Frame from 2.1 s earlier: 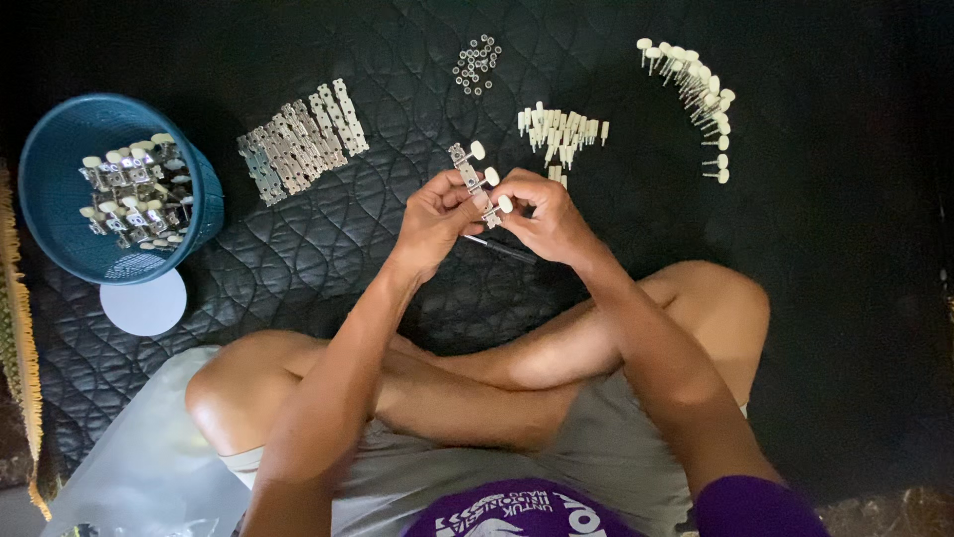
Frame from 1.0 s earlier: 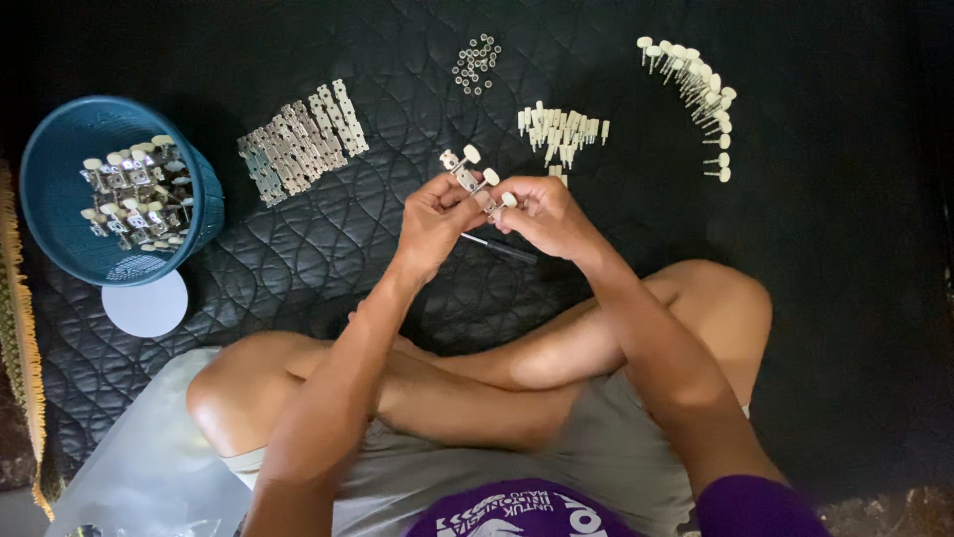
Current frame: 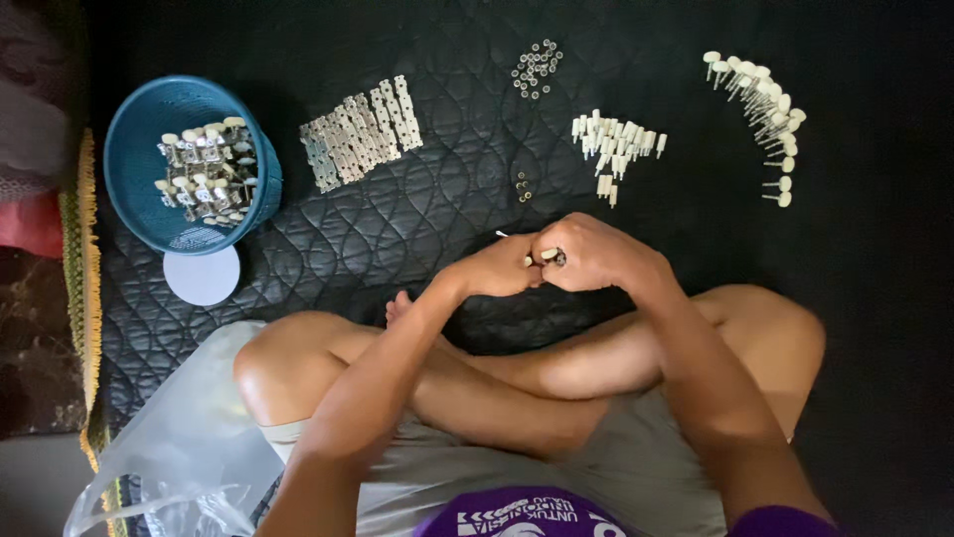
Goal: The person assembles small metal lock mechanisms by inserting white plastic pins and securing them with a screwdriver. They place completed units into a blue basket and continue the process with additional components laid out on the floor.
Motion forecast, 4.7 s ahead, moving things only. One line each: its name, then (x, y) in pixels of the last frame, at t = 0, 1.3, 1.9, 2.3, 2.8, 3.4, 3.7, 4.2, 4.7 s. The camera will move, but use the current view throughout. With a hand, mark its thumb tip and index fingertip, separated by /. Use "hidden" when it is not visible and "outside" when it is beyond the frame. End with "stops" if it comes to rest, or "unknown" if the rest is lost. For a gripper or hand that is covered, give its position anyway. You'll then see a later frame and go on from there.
metal tuner plate with three white knobs: (540, 260) (526, 202) (500, 167) (509, 174) (516, 192) (517, 196) stops
white plastic pin: hidden (572, 128) (543, 92) (570, 202) (537, 199) stops
left hand: (540, 277)/(542, 273) (524, 215)/(530, 215) (500, 180)/(511, 168) (509, 186)/(517, 176) (516, 202)/(524, 192) (520, 202)/(520, 188) (521, 203)/(519, 188) (522, 203)/(521, 190) (524, 209)/(528, 207)
right hand: (545, 265)/(562, 264) (577, 117)/(570, 106) (545, 92)/(545, 85) (571, 201)/(568, 192) (538, 197)/(540, 188) (533, 193)/(532, 195) (531, 194)/(529, 194) (536, 195)/(534, 193) (530, 200)/(539, 194)

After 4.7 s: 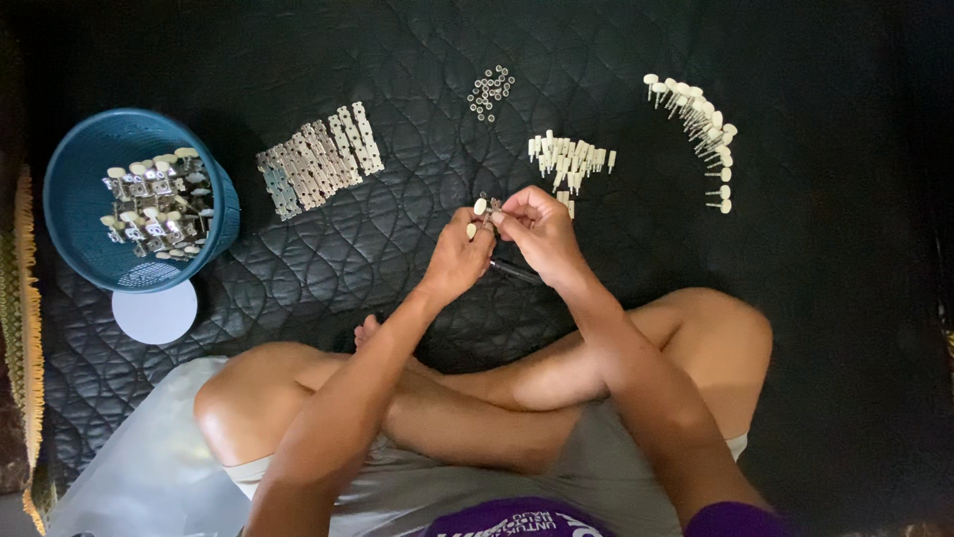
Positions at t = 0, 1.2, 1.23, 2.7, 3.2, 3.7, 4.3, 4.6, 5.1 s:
metal tuner plate with three white knobs: (481, 218) (481, 214) (479, 212) (461, 202) stops
black-handled screwdriver: (513, 270) (513, 270) (513, 270) (509, 209) stops
left hand: (487, 225)/(491, 223) (485, 230)/(493, 224) (482, 228)/(491, 222) (464, 216)/(469, 208) (466, 218)/(471, 209) (463, 211)/(460, 205) (468, 211)/(457, 199) stops
right hand: (492, 217)/(501, 210) (514, 204)/(511, 202) (517, 209)/(514, 205) (532, 214)/(517, 207) (529, 214)/(514, 207) (526, 217)/(513, 214) (521, 227)/(517, 215) (521, 228)/(519, 221) (521, 225)/(524, 212)

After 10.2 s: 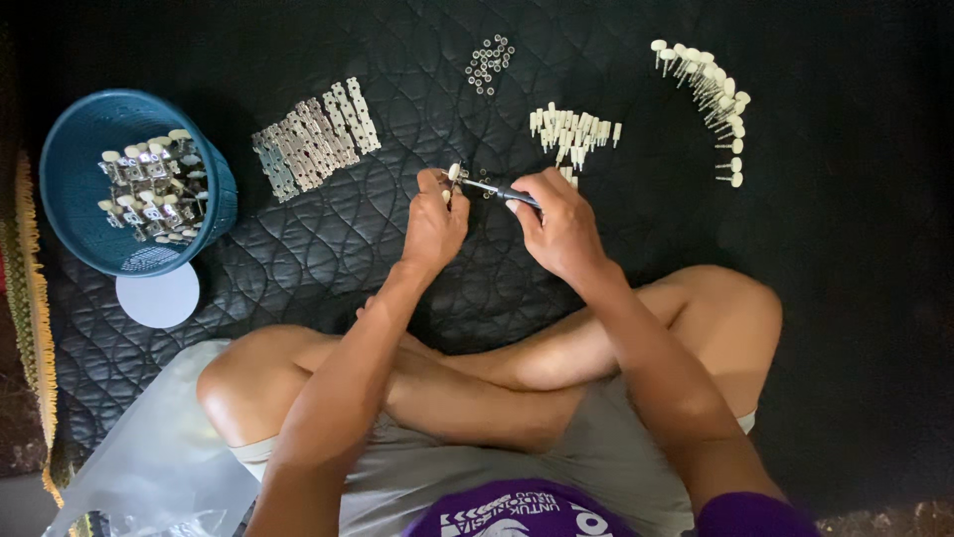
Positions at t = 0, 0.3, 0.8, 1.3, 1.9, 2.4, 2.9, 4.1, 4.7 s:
metal tuner plate with three white knobs: (455, 180) (452, 180) (448, 176) (458, 180) (433, 183) (455, 199) (477, 221) (463, 215) (462, 219)
black-handled screwdriver: (502, 192) (498, 193) (493, 193) (496, 202) (493, 190) (488, 256) stops
left hand: (458, 194)/(451, 183) (459, 190)/(444, 174) (459, 187)/(445, 168) (464, 196)/(449, 175) (431, 163)/(451, 182) (412, 154)/(468, 186) (460, 168)/(487, 188) (458, 174)/(466, 174) (458, 176)/(465, 177)
right hand: (515, 202)/(515, 190) (510, 204)/(507, 193) (512, 200)/(503, 200) (500, 212)/(501, 197) (508, 202)/(506, 190) (489, 240)/(489, 222) (503, 212)/(501, 205) (475, 236)/(480, 254) (478, 233)/(480, 258)

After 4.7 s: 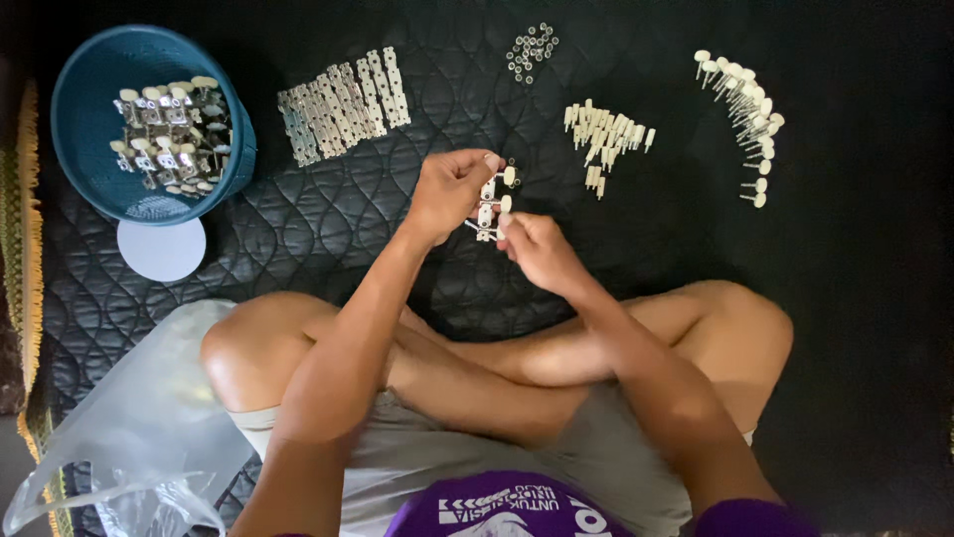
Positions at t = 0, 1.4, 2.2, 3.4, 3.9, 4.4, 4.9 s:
metal tuner plate with three white knobs: (490, 204) (492, 208) (496, 210) (496, 211) (501, 214) (504, 216) (509, 222)
left hand: (494, 161)/(498, 162) (496, 165)/(501, 165) (502, 169)/(506, 170) (505, 167)/(508, 167) (513, 175)/(514, 174) (516, 176)/(522, 174) (525, 181)/(523, 181)
right hand: (504, 221)/(503, 247) (510, 215)/(506, 198) (514, 210)/(513, 221) (507, 222)/(518, 199) (519, 209)/(513, 235) (526, 204)/(522, 190) (533, 198)/(527, 191)

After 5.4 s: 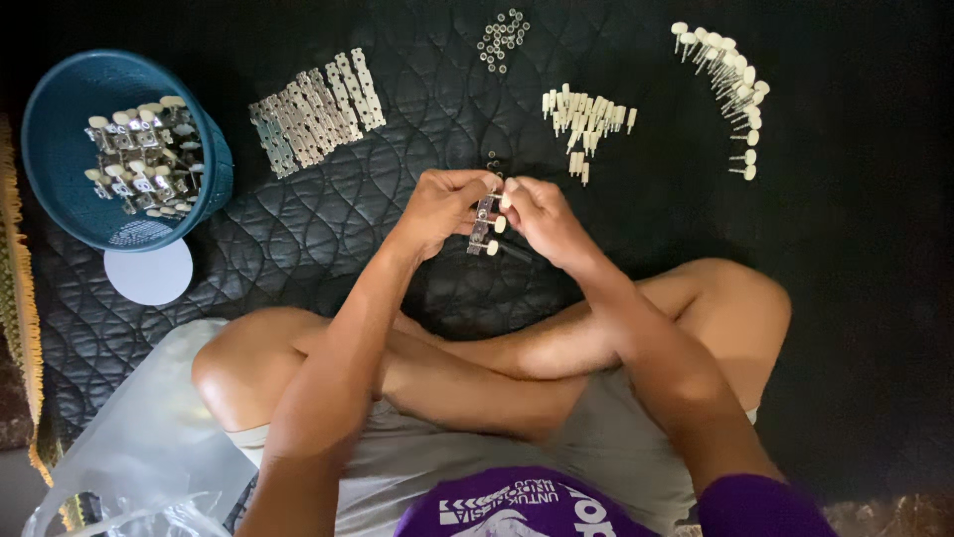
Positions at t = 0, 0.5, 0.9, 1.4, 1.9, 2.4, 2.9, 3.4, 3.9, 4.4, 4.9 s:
metal tuner plate with three white knobs: (484, 219) (485, 217) (485, 218) (490, 207) (482, 189) (479, 185) (393, 163) (113, 196) (108, 212) (125, 208) (133, 204)
left hand: (495, 178)/(497, 177) (493, 173)/(497, 172) (497, 175)/(499, 176) (497, 176)/(503, 166) (480, 161)/(485, 150) (466, 166)/(470, 150) (422, 146)/(437, 150) (420, 138)/(449, 142) (413, 138)/(442, 148) (409, 131)/(442, 140) (419, 159)/(424, 154)
right hand: (510, 182)/(507, 217) (503, 192)/(502, 186) (508, 185)/(505, 209) (506, 187)/(504, 180) (489, 210)/(500, 186) (482, 218)/(486, 188) (409, 192)/(410, 176) (148, 200)/(139, 202) (142, 216)/(134, 216) (155, 218)/(150, 179) (242, 79)/(254, 73)

